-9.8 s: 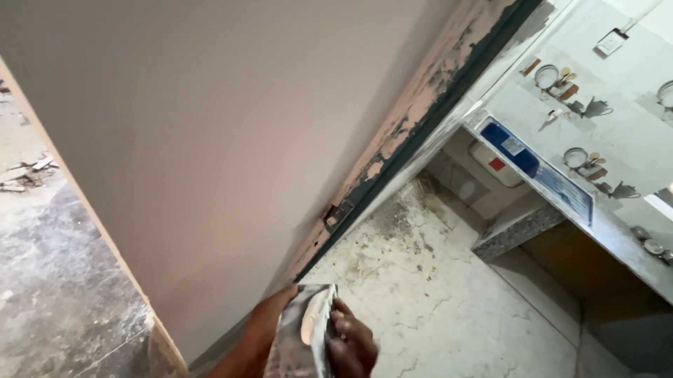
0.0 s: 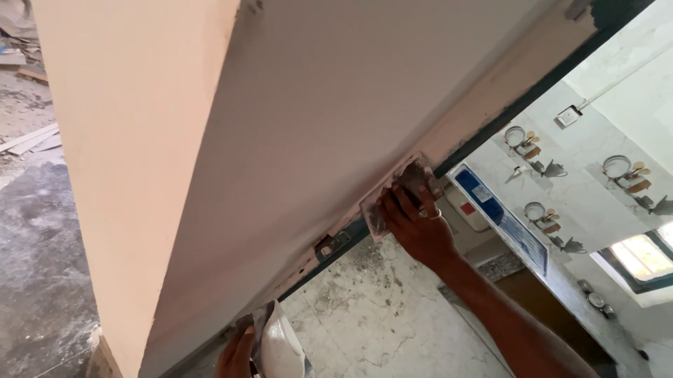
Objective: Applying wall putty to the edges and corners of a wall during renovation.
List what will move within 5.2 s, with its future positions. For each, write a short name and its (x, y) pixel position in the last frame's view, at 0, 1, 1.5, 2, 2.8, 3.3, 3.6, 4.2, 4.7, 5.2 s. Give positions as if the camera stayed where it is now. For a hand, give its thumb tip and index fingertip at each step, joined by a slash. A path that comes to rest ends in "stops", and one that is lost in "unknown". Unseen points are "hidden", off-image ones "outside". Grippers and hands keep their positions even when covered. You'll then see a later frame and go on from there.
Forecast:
metal putty blade with a lump of putty: (278, 344) hidden hidden (275, 347) (288, 287) (320, 366) (268, 366) (258, 372) (269, 370) (270, 368)
flat metal putty scraper: (400, 196) (411, 261) hidden hidden (343, 351) (381, 318) (393, 251) (378, 199) (379, 200) (387, 210)
right hand: (395, 219)/(385, 198) (396, 297)/(386, 280) unknown

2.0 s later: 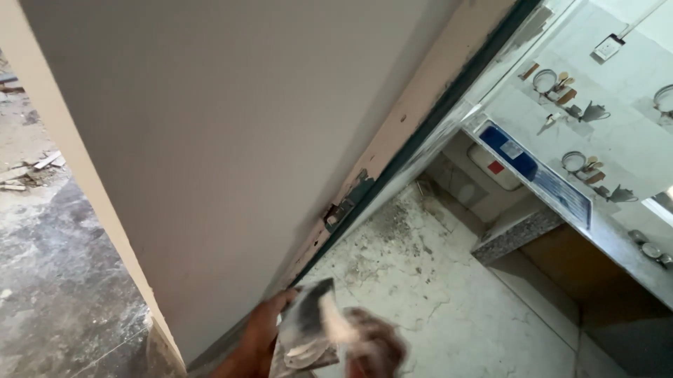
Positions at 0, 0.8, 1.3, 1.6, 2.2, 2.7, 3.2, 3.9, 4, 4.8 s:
metal putty blade with a lump of putty: (305, 328) (304, 264) (345, 338) (299, 345) (291, 351) (301, 349) (302, 347) (305, 344) (303, 340) (294, 278)
flat metal putty scraper: hidden (371, 328) (403, 291) (406, 221) (387, 174) (389, 176) (399, 185) (347, 332) (311, 344) (336, 325)
left hand: (287, 329)/(303, 333) (271, 245)/(288, 243) (325, 341)/(334, 323) (270, 326)/(284, 317) (258, 322)/(273, 315) (267, 319)/(280, 315) (267, 318)/(280, 310) (279, 312)/(293, 315) (284, 304)/(302, 304) (267, 276)/(274, 259)

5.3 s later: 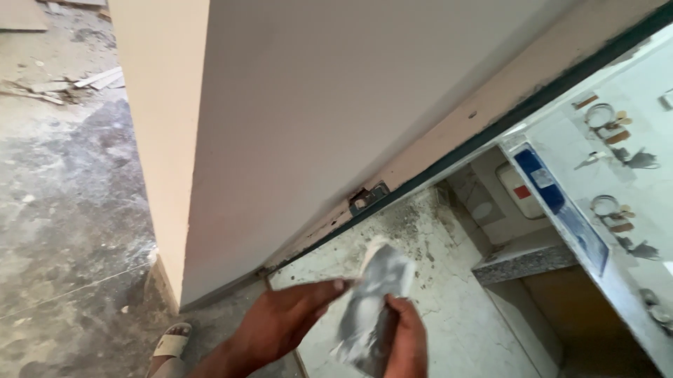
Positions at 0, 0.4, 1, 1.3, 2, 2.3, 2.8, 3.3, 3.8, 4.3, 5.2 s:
metal putty blade with a lump of putty: (328, 288) (282, 313) (281, 325) (282, 326) (290, 327) (308, 324) (322, 269) (340, 315) (294, 320) (284, 319) (291, 317)
flat metal putty scraper: (372, 307) (427, 234) (406, 182) (410, 180) (439, 208) (359, 318) (407, 298) (421, 276) (449, 162) (442, 153) (419, 271)
left hand: (317, 302)/(329, 277) (272, 300)/(278, 292) (268, 307)/(280, 301) (271, 305)/(283, 304) (277, 297)/(289, 295) (287, 283)/(305, 286) (300, 234)/(316, 234) (328, 313)/(342, 286) (291, 311)/(293, 295) (283, 304)/(285, 297) (276, 282)/(288, 280)
right hand: (389, 298)/(377, 297) (420, 253)/(421, 217) (396, 204)/(379, 185) (402, 203)/(384, 188) (421, 236)/(407, 221) (364, 320)/(349, 300) (392, 314)/(394, 297) (433, 274)/(417, 261) (437, 186)/(426, 163) (437, 180)/(419, 157) (410, 285)/(407, 267)

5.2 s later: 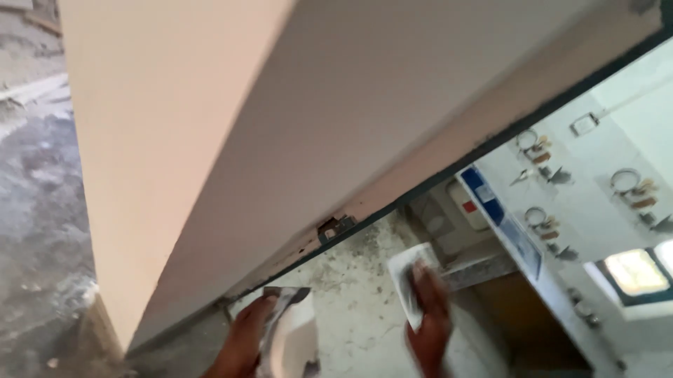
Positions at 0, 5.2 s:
metal putty blade with a lump of putty: (289, 334) (270, 316)
flat metal putty scraper: (416, 281) (301, 335)
left hand: (272, 298)/(283, 295) (262, 318)/(284, 325)
right hand: (408, 295)/(405, 278) (337, 333)/(333, 335)

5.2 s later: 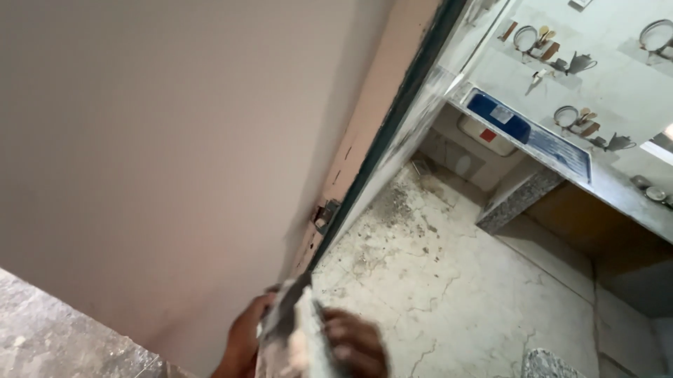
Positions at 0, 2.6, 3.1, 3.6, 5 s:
metal putty blade with a lump of putty: (284, 328) hidden hidden (243, 349) (258, 361)
flat metal putty scraper: (313, 338) (344, 148) (325, 192) (323, 274) (286, 364)
right hand: (349, 326)/(346, 329) (336, 207)/(348, 171) (320, 229)/(330, 194) (322, 319)/(328, 278) (325, 354)/(334, 334)

